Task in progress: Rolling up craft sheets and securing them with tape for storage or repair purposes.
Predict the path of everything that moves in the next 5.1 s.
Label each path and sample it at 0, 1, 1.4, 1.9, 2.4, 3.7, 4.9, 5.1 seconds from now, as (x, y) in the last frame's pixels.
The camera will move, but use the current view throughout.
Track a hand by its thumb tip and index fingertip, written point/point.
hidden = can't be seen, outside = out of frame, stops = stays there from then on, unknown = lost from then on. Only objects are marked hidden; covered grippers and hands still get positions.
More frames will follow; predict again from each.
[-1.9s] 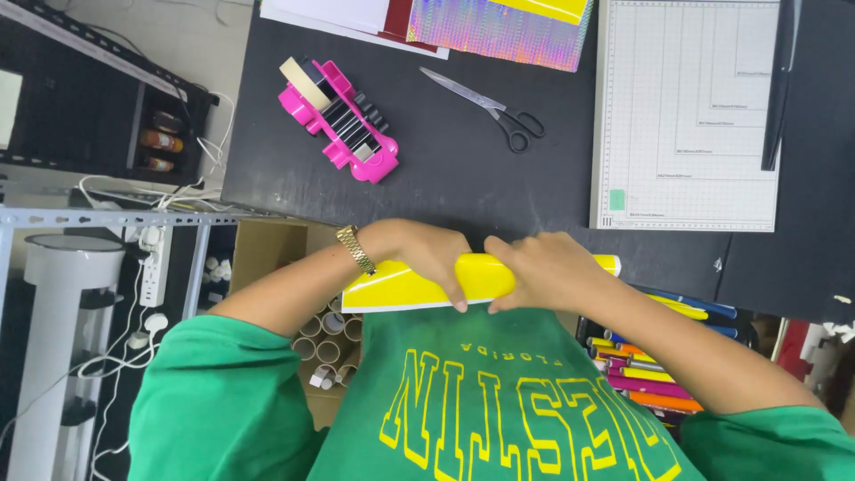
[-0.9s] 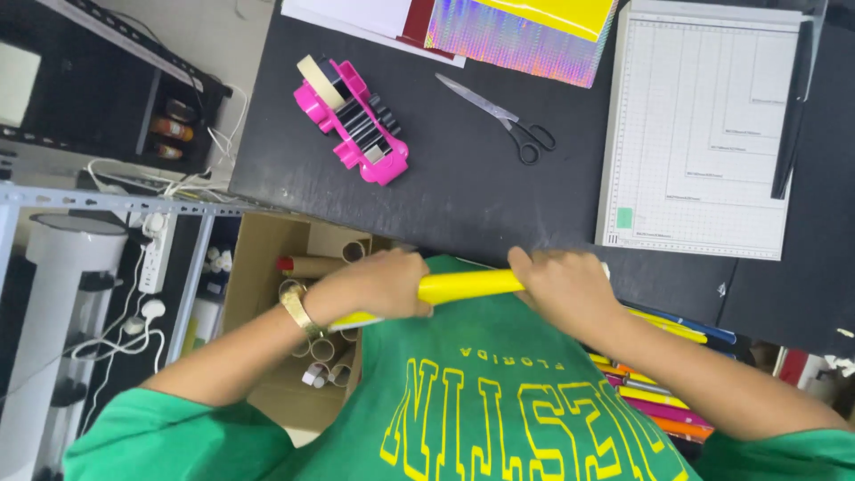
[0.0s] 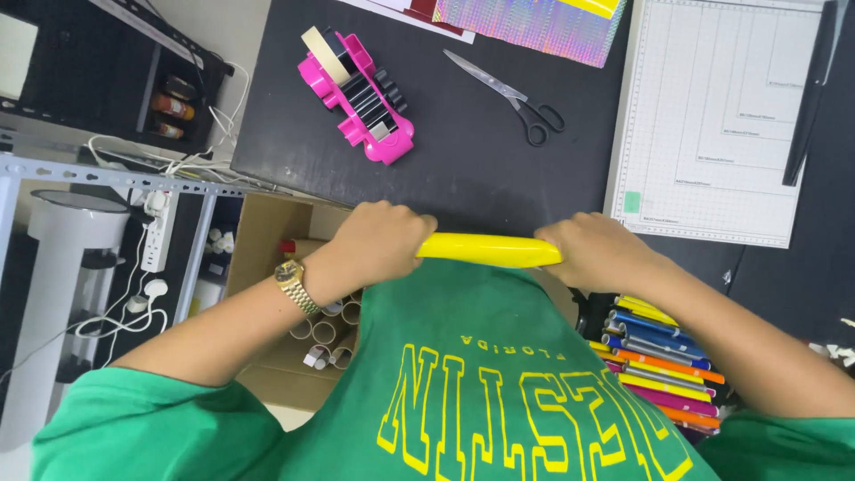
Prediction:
yellow vinyl sheet: (486, 249) (503, 140) (480, 176) (478, 180) (481, 186) (481, 227) (504, 237) (508, 233)
left hand: (413, 256)/(410, 242) (470, 252)/(473, 155) (416, 192)/(447, 190) (373, 162)/(412, 173) (384, 179)/(417, 187) (435, 198)/(441, 231) (478, 233)/(477, 231) (486, 232)/(479, 234)
right hand: (549, 270)/(543, 258) (489, 216)/(487, 180) (493, 214)/(476, 214) (511, 211)/(491, 218) (498, 227)/(477, 225) (490, 254)/(471, 226) (496, 262)/(524, 258) (505, 261)/(516, 253)

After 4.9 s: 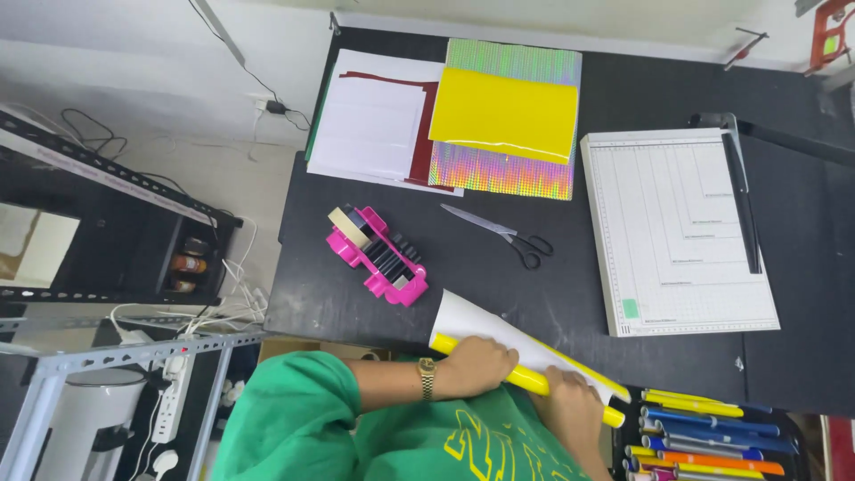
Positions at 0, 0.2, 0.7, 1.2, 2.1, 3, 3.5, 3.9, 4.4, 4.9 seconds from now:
yellow vinyl sheet: (526, 365) (530, 361) (527, 357) (529, 340) (528, 335) (566, 340) (561, 355) (528, 352) (460, 344) (426, 355)
left hand: (502, 365)/(501, 363) (509, 363)/(503, 365) (511, 348)/(511, 349) (510, 346)/(510, 344) (515, 322)/(511, 326) (546, 361)/(543, 346) (547, 384)/(542, 373) (506, 392)/(498, 378) (394, 361)/(395, 348) (433, 370)/(436, 376)
right hand: (524, 390)/(550, 382) (532, 389)/(541, 380) (512, 377)/(525, 370) (527, 360)/(538, 339) (532, 347)/(542, 336) (582, 340)/(586, 334) (586, 335)/(589, 335) (560, 345)/(558, 340) (501, 343)/(503, 346) (454, 347)/(450, 340)

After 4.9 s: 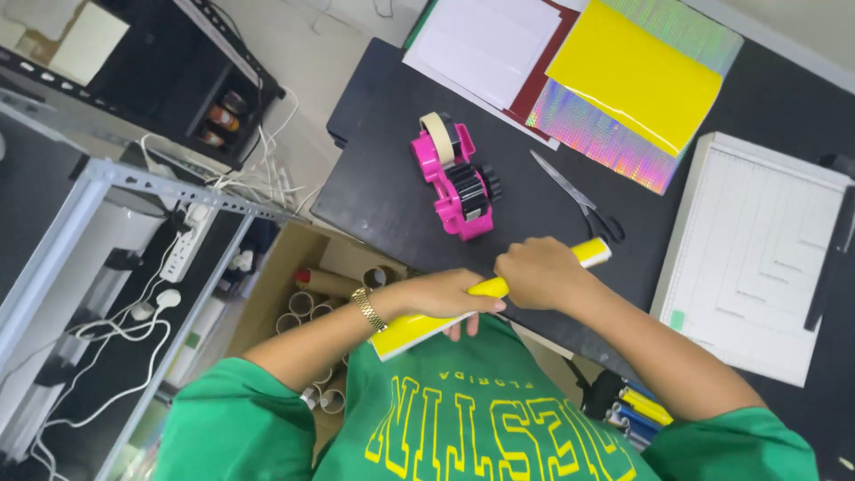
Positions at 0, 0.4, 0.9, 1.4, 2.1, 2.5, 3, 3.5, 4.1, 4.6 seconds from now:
yellow vinyl sheet: (489, 290) (469, 310) (476, 317) (376, 260) (468, 215) (565, 248) (636, 297) (629, 310) (619, 333) (646, 345)
small strip of masking tape: hidden hidden hidden hidden (485, 249) (570, 283) (643, 334) (657, 342) (648, 359) (677, 371)
small strip of masking tape: hidden hidden hidden hidden hidden hidden (669, 347) (673, 349) (674, 349) (685, 355)
left hand: (503, 307)/(495, 313) (479, 331)/(471, 335) (501, 321)/(484, 334) (393, 254)/(384, 270) (487, 245)/(486, 237) (569, 280)/(570, 276) (648, 320)/(645, 322) (657, 336)/(651, 332) (646, 358)/(641, 348) (672, 375)/(672, 365)
right hand: (518, 292)/(513, 284) (490, 285)/(492, 299) (491, 284)/(502, 301) (490, 233)/(494, 212) (487, 254)/(490, 249) (569, 286)/(583, 275) (662, 350)/(661, 352) (675, 354)/(676, 346) (672, 348)/(676, 347) (673, 377)/(674, 379)

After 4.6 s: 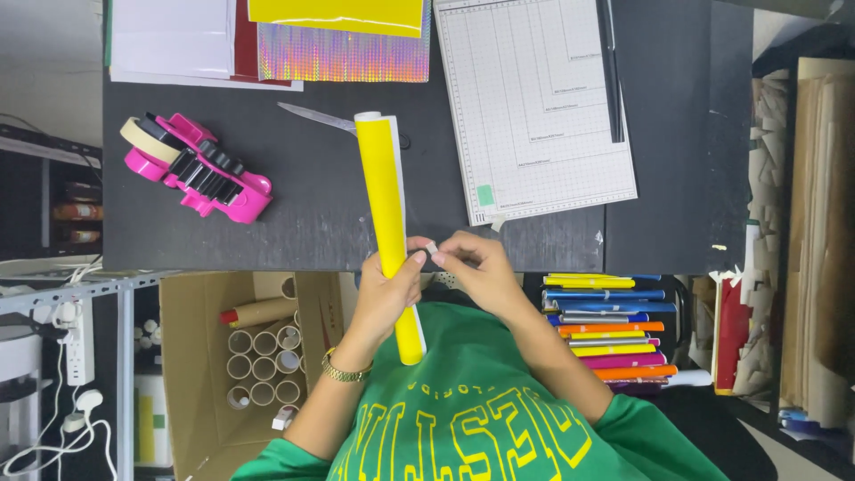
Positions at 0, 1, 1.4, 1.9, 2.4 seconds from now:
yellow vinyl sheet: (390, 240) (431, 272) (443, 271) (442, 265) (429, 241)
small strip of masking tape: (433, 250) (436, 303) (434, 308) (427, 310) (392, 276)
left hand: (423, 256)/(431, 246) (445, 316)/(442, 255) (428, 321)/(440, 325) (446, 336)/(436, 336) (363, 264)/(397, 314)
right hand: (434, 257)/(433, 258) (441, 298)/(456, 302) (440, 307)/(462, 312) (436, 308)/(453, 312) (410, 285)/(392, 242)

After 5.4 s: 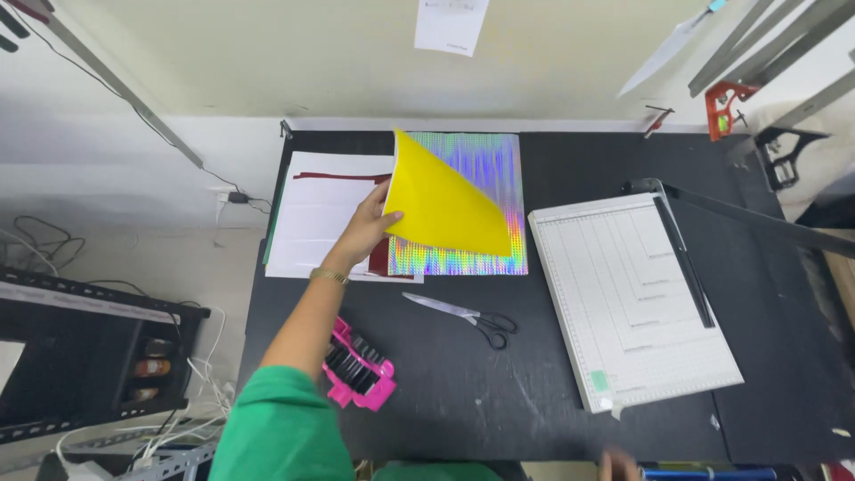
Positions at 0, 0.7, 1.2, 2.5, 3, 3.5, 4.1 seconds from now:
yellow vinyl sheet: (441, 207) (484, 389) outside outside stops
left hand: (407, 213)/(403, 184) (420, 406)/(402, 371) outside/(491, 457) outside outside outside outside

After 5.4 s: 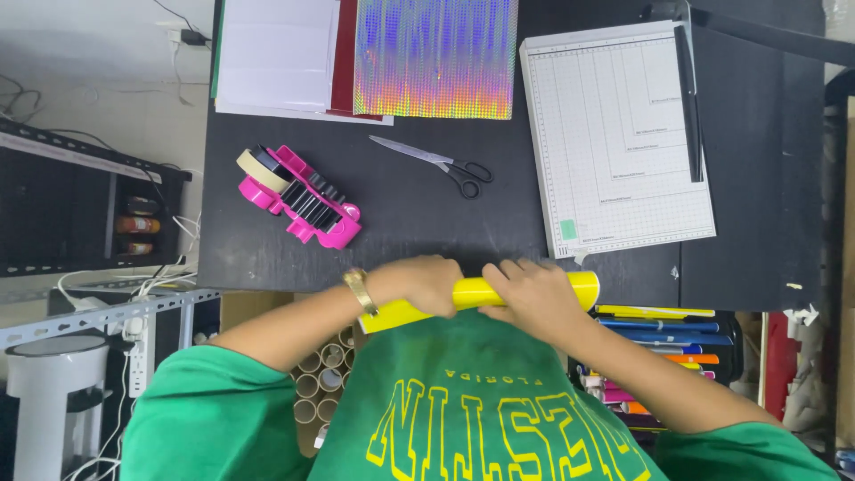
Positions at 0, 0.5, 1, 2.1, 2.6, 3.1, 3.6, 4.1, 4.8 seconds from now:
yellow vinyl sheet: (477, 294) (480, 278) (483, 262) (514, 212) (450, 202) (489, 260) (440, 225) (364, 203) (348, 200)
left hand: (450, 317)/(451, 300) (451, 304)/(452, 282) (438, 284)/(443, 268) (460, 233)/(498, 143) (495, 198)/(469, 210) (505, 264)/(511, 254) (466, 217)/(461, 214) (301, 150)/(311, 173) (306, 159)/(327, 173)
right hand: (492, 310)/(494, 278) (510, 270)/(518, 264) (533, 268)/(536, 254) (525, 319)/(549, 310) (456, 297)/(463, 236) (464, 319)/(432, 203) (567, 224)/(515, 153) (485, 283)/(482, 269) (515, 316)/(481, 290)

